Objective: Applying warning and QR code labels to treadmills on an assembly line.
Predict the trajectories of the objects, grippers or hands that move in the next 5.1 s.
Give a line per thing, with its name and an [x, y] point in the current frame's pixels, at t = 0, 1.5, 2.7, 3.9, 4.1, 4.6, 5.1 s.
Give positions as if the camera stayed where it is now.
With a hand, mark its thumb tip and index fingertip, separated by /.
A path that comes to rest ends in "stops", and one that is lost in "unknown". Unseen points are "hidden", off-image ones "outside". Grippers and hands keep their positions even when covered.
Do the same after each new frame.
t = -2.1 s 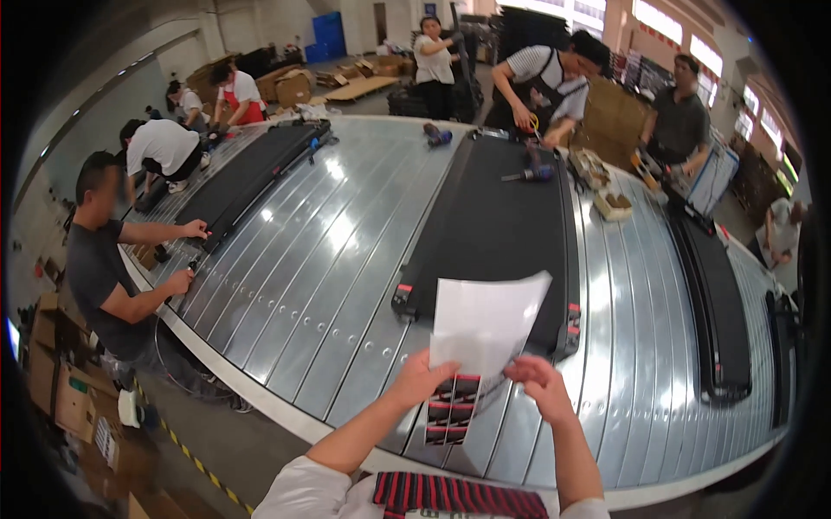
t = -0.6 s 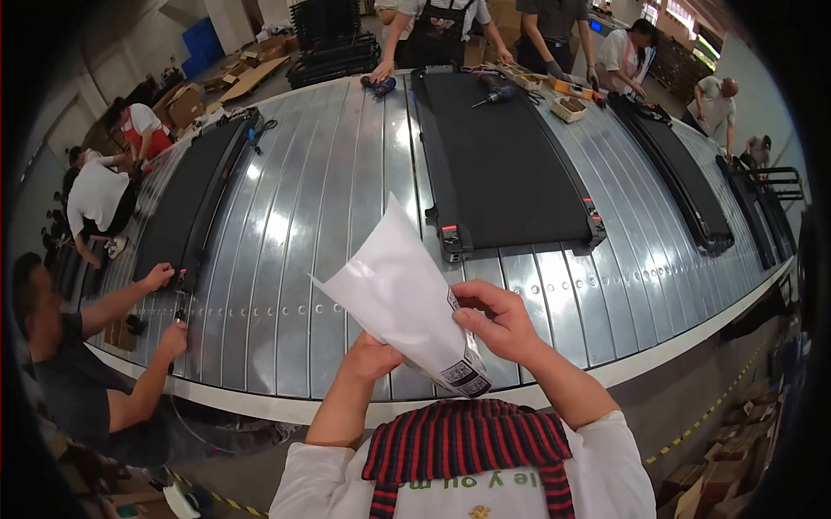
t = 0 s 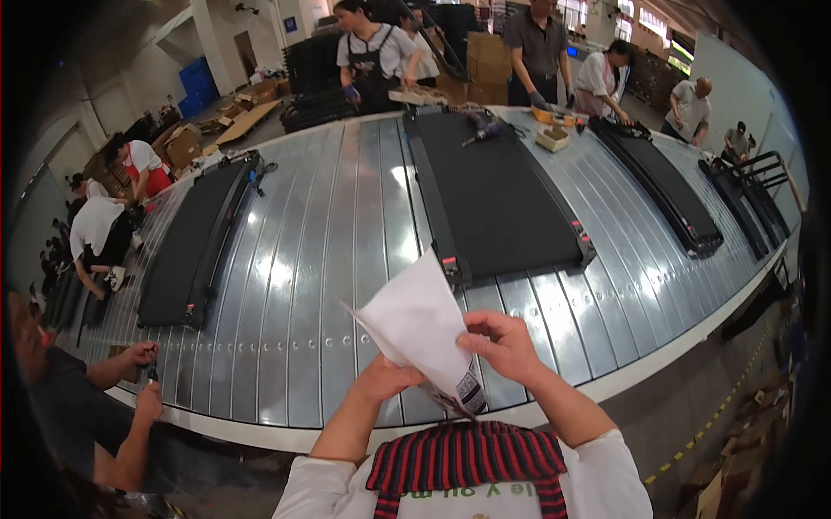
white backing sheets of warning and QR labels: [422, 331] [470, 314] [450, 365] [450, 306] stops
QR code label: hidden [456, 365] [484, 301] [457, 247] [457, 247] [458, 249] [450, 245]
left hand: [420, 372]/[425, 324] [468, 324]/[469, 326] [453, 352]/[448, 352] [452, 292]/[452, 288] [452, 292]/[453, 288] [452, 292]/[453, 287] [453, 282]/[452, 282]
right hand: [465, 336]/[462, 321] [478, 373]/[475, 362] [503, 315]/[504, 311] [465, 254]/[469, 257] stops

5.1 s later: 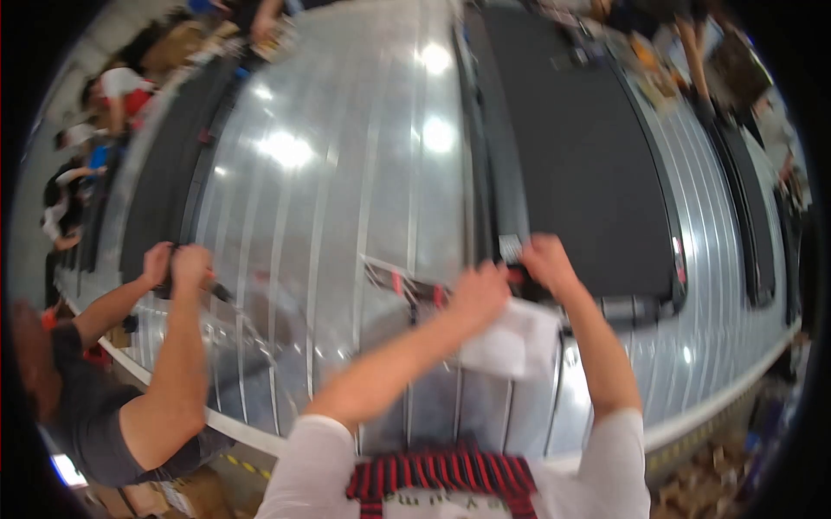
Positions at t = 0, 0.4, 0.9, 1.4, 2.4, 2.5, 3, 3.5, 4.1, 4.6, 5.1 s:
white backing sheets of warning and QR labels: [480, 327] [497, 333] [492, 330] [488, 330] [397, 463] [394, 465] [382, 468] [399, 470] [304, 445] [274, 459] [209, 441]
QR code label: [510, 249] [531, 278] [538, 265] [525, 258] [532, 281] stops
left hand: [499, 296]/[497, 292] [516, 316]/[518, 312] [513, 308]/[518, 303] [507, 303]/[511, 296] [375, 481]/[375, 470] [372, 482]/[372, 471] [350, 486]/[362, 476] [361, 480]/[374, 469] [364, 466]/[362, 459] [325, 485]/[319, 476] [227, 459]/[225, 454]
right hand: [527, 255]/[527, 261] [541, 272]/[547, 273] [543, 264]/[548, 266] [537, 263]/[541, 243] [528, 270]/[533, 262] [534, 269]/[533, 269] [546, 247]/[547, 245] [550, 256]/[559, 263] [579, 242]/[586, 246] [419, 330]/[420, 308] [312, 368]/[309, 353]

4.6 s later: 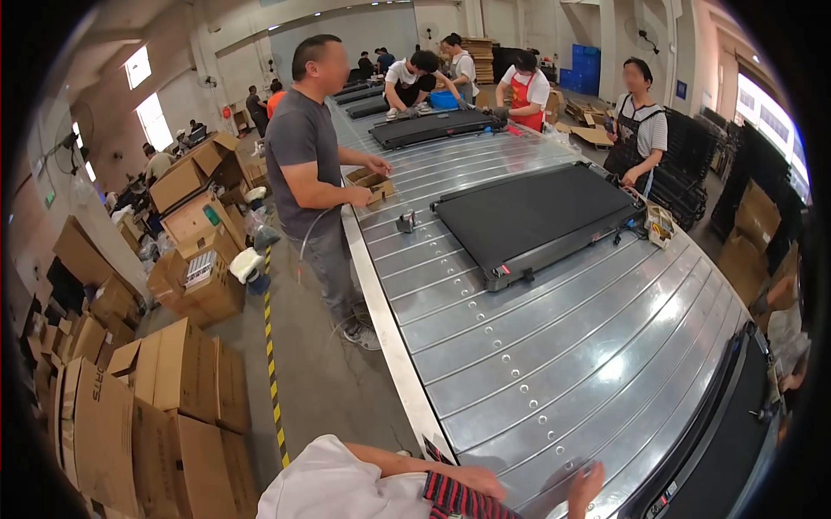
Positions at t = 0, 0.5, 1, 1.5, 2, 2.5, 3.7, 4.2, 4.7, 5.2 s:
white backing sheets of warning and QR labels: [438, 452] [388, 378] [377, 345] [435, 391] [436, 342] [428, 316] [429, 301] [429, 301] [429, 311] [430, 314]
red and black warning label: hidden hidden hidden hidden [413, 325] [414, 299] [413, 292] [413, 292] [417, 294] [419, 297]
left hand: [486, 505]/[488, 497] [423, 417]/[426, 414] [401, 376]/[410, 377] [423, 369]/[434, 373] [432, 320]/[430, 318] [425, 287]/[419, 272] [478, 343]/[484, 338] [474, 350]/[482, 344] [412, 297]/[412, 275] [421, 305]/[420, 275]
right hand: [582, 473]/[597, 463] [511, 431]/[524, 423] [514, 432]/[528, 425] [520, 420]/[530, 417] [544, 398]/[545, 398] [519, 413]/[523, 415] [517, 388]/[524, 395] [508, 406]/[519, 414] [541, 373]/[543, 375] [478, 373]/[481, 374]

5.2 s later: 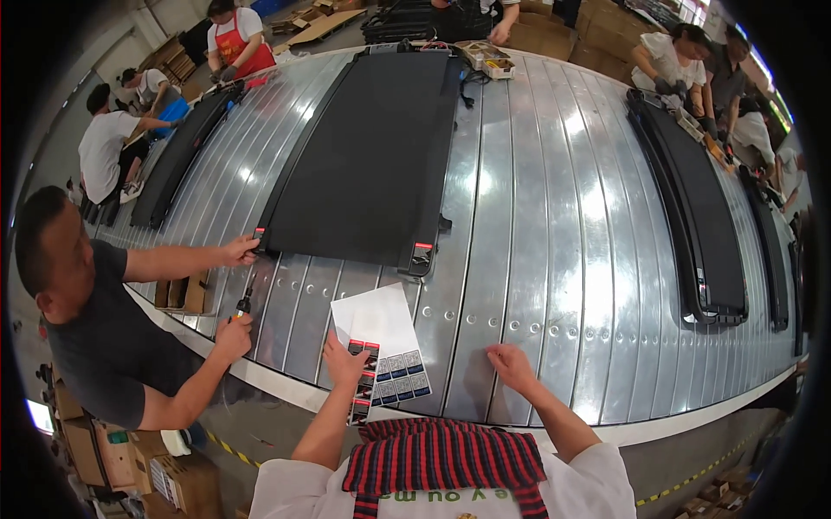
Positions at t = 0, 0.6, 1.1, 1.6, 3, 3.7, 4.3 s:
white backing sheets of warning and QR labels: [380, 350] [379, 353] [368, 327] [374, 335] [325, 293] [348, 330] [344, 348]
red and black warning label: [356, 352] [352, 355] [346, 344] [336, 346] [328, 320] [370, 362] hidden
left hand: [365, 355]/[330, 332] [362, 358]/[358, 350] [357, 346]/[357, 335] [343, 343]/[350, 337] [320, 310]/[338, 300] [363, 344]/[369, 332] [360, 357]/[371, 351]
right hand: [491, 355]/[490, 350] [489, 318]/[489, 313] [472, 316]/[470, 307] [417, 358]/[415, 351] [335, 332]/[336, 326] [375, 364]/[376, 356] [375, 365]/[376, 362]

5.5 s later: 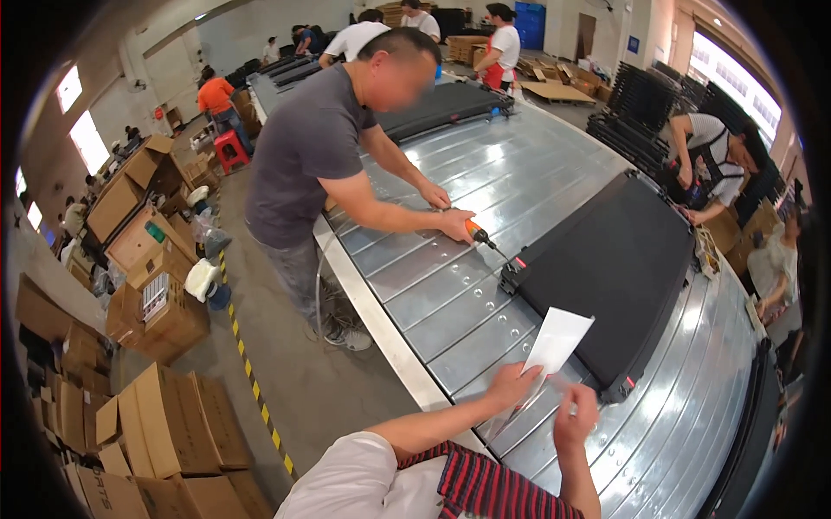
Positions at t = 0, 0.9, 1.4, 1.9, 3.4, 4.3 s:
white backing sheets of warning and QR labels: [543, 367] [568, 385] [573, 423] [576, 420] [598, 398] [598, 396]
red and black warning label: [561, 384] [648, 442] [684, 464] [671, 424] [652, 373] [652, 373]
left hand: [539, 366]/[535, 370] [553, 378]/[545, 381] [573, 402]/[577, 399] [580, 397]/[574, 394] [610, 388]/[614, 389] [618, 395]/[619, 395]
right hand: [565, 395]/[566, 391] [538, 432]/[543, 428] [622, 474]/[652, 456] [650, 434]/[650, 433] [642, 381]/[640, 384] [644, 382]/[642, 387]

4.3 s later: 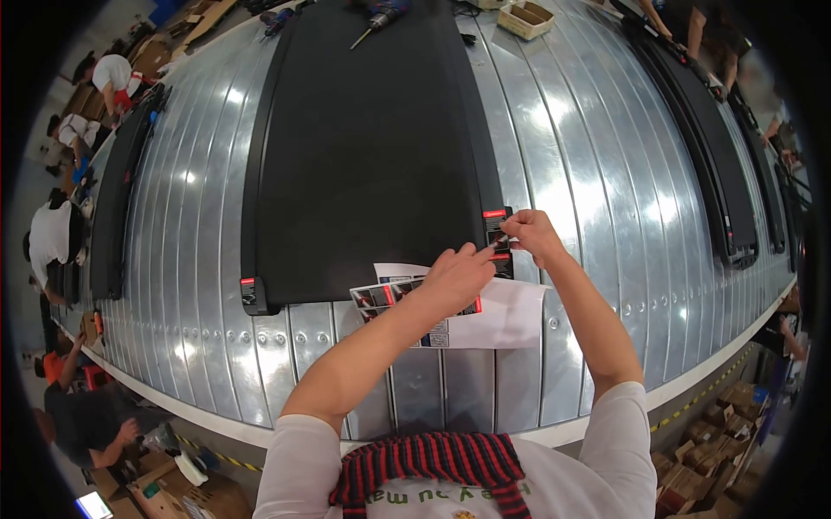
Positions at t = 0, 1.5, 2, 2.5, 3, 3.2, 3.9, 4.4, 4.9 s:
white backing sheets of warning and QR labels: [452, 309] [217, 427] [164, 407] [166, 419] [187, 434] [179, 445] [207, 427] [186, 418] [121, 396]
red and black warning label: [496, 228] [533, 255] stops
left hand: [476, 283]/[478, 280] [191, 438]/[198, 421] [148, 425]/[149, 403] [148, 425]/[153, 406] [177, 438]/[182, 418] [162, 432]/[178, 415] [186, 431]/[201, 415] [174, 422]/[191, 408] [137, 417]/[150, 396]
right hand: [503, 225]/[505, 231] [246, 513]/[231, 503] unknown

